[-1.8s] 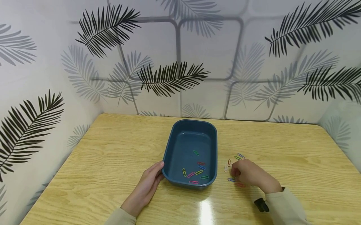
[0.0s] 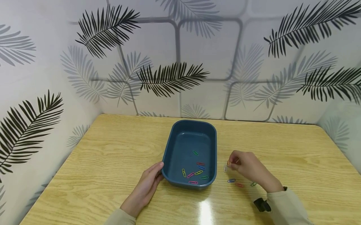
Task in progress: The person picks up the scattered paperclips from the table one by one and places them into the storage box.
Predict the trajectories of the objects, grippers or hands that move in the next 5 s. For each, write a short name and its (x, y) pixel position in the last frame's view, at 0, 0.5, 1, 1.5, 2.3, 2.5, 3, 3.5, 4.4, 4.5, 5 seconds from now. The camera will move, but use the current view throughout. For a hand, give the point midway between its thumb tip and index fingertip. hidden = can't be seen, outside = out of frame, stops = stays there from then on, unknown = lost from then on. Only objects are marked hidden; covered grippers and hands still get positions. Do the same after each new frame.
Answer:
yellow paperclip: hidden (226, 162) (222, 163) (214, 166) (205, 172) (205, 172) (205, 171) (205, 183) stops
right hand: (227, 161) (224, 158) (219, 159) (213, 162) (205, 167) (205, 167) (205, 165) (205, 165) (232, 150) (235, 152) (246, 164)

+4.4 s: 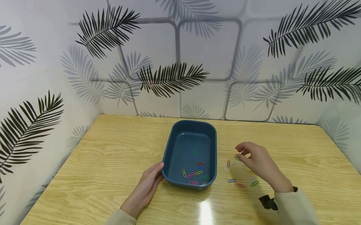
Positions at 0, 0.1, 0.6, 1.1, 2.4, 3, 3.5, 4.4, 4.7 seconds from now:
golden yellow paperclip: (250, 172) (250, 172) (250, 172) (251, 171) (242, 161) (238, 158) (237, 155) (230, 153) (227, 155)
right hand: (232, 150) (235, 152) (246, 165) (246, 167) (238, 158) (235, 156) (233, 153) (227, 152) (223, 153)

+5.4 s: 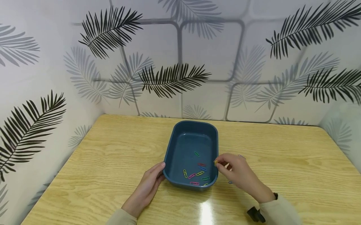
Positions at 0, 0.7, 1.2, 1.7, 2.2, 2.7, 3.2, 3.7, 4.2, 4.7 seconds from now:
golden yellow paperclip: (215, 162) (211, 167) (209, 169) (192, 176) stops
right hand: (214, 160) (208, 165) (207, 166) (208, 165) (222, 155) (234, 148) (236, 152) (236, 153) (237, 153) (232, 152)

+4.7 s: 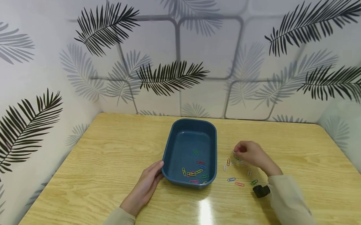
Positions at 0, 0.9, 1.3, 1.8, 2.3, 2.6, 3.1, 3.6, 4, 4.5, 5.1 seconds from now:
light blue paperclip: (234, 152) (230, 153) (228, 154) (219, 158) (203, 168) (203, 168) (203, 168) (196, 177) stops
right hand: (231, 150) (227, 150) (225, 151) (217, 155) (204, 164) (204, 164) (203, 163) (203, 163) (214, 159) (226, 168) (227, 175)

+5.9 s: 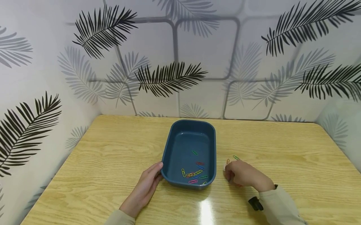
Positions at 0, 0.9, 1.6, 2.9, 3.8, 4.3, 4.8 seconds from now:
blue paperclip: (230, 179) (231, 168) (225, 160) (204, 167) (202, 169) hidden hidden
right hand: (229, 174) (227, 166) (221, 155) (205, 163) (203, 165) (209, 161) (231, 152)

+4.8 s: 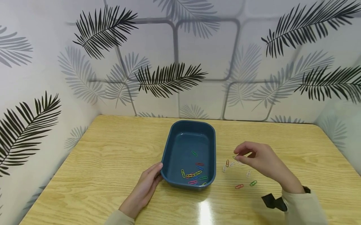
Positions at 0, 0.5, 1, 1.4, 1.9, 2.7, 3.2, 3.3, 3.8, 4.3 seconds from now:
pink paperclip: (239, 186) (239, 186) (239, 186) (238, 185) (234, 163) (208, 155) (195, 149) (195, 147) stops
right hand: (231, 153) (234, 178) (233, 183) (233, 180) (229, 157) (207, 149) (195, 143) stops

